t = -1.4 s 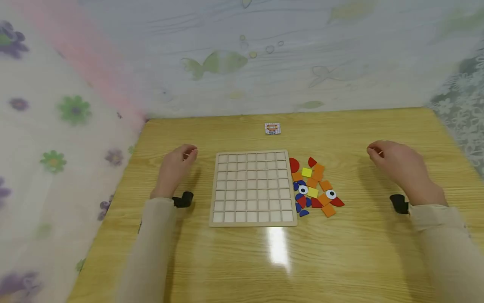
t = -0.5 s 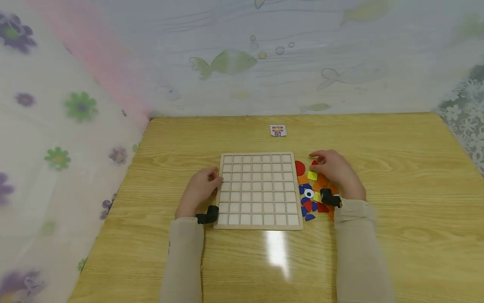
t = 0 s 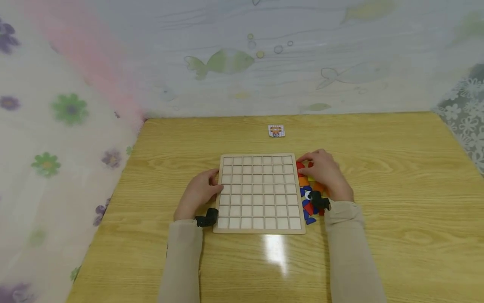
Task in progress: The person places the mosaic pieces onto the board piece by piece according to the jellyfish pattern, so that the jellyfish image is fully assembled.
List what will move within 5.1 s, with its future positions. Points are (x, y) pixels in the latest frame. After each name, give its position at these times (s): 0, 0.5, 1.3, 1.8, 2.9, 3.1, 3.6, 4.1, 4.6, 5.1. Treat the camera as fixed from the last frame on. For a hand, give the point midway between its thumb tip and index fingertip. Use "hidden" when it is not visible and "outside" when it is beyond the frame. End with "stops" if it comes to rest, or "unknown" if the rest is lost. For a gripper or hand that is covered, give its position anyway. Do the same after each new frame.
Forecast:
red quarter-circle piece: (299, 165) (300, 162) (257, 167) (240, 169) stops
right hand: (297, 166) (295, 161) (255, 165) (238, 167) (242, 166) (249, 167) (270, 168) (299, 165) (321, 164) (319, 173)

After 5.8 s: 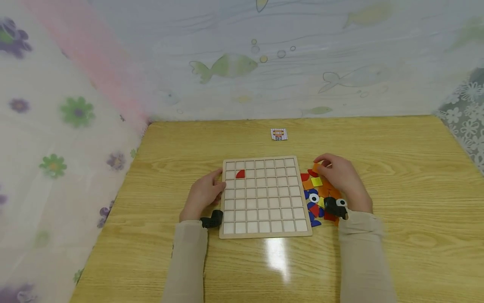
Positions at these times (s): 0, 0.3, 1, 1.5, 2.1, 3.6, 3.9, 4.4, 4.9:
orange square piece: (317, 167) (299, 168) (269, 173) (257, 175) (250, 173) stops
right hand: (313, 165) (294, 165) (265, 170) (253, 171) (249, 169) (259, 171) (268, 172) (295, 172) (318, 177)

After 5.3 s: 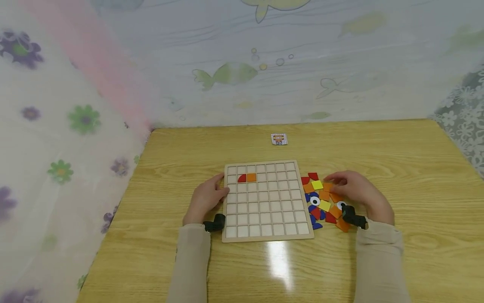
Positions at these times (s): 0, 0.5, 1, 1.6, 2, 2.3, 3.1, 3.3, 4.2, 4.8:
orange square piece: (328, 187) (328, 185) (328, 184) (327, 175) (309, 173) (300, 174) (277, 180) (271, 179) (263, 175) (261, 176)
right hand: (326, 184) (324, 184) (324, 183) (323, 172) (305, 171) (295, 170) (273, 176) (268, 175) (260, 173) (259, 173)

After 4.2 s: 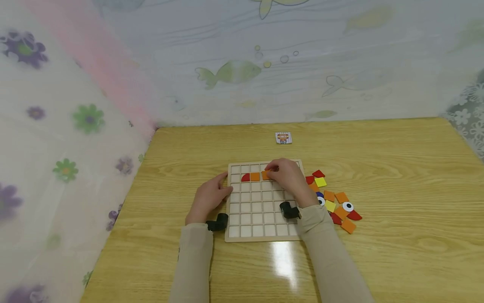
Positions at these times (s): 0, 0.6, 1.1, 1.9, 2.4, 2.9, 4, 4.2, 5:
orange square piece: (313, 188) (313, 188) (313, 188) (313, 188) (313, 188) (313, 188) (313, 179) (308, 177) (282, 174)
right hand: (264, 172) (263, 172) (268, 169) (298, 178) (309, 185) (312, 188) (311, 179) (305, 174) (279, 170)

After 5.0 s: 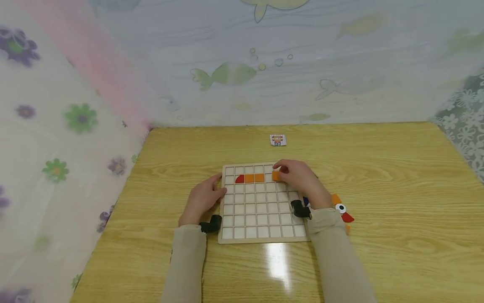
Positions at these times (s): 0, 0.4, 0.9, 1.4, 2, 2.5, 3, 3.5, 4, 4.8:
right hand: (273, 172) (266, 174) (267, 173) (273, 169) (299, 167) (307, 173) (308, 175) (308, 176) (310, 173) (305, 169)

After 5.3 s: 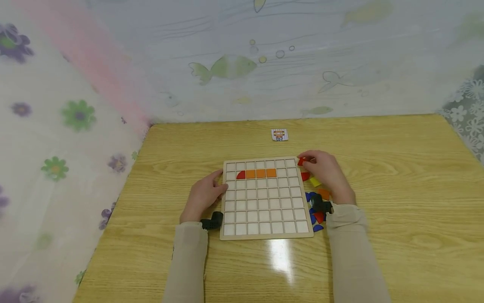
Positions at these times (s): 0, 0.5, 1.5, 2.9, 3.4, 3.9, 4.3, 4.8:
red quarter-circle piece: (302, 161) (286, 167) (280, 172) (281, 173) (281, 173) (281, 173) (281, 173) hidden
yellow square piece: (315, 181) (315, 181) (315, 181) (315, 181) (315, 179) (319, 172) (298, 168) (270, 174)
right hand: (299, 160) (283, 165) (276, 171) (308, 171) (311, 181) (314, 171) (296, 165) (268, 172)

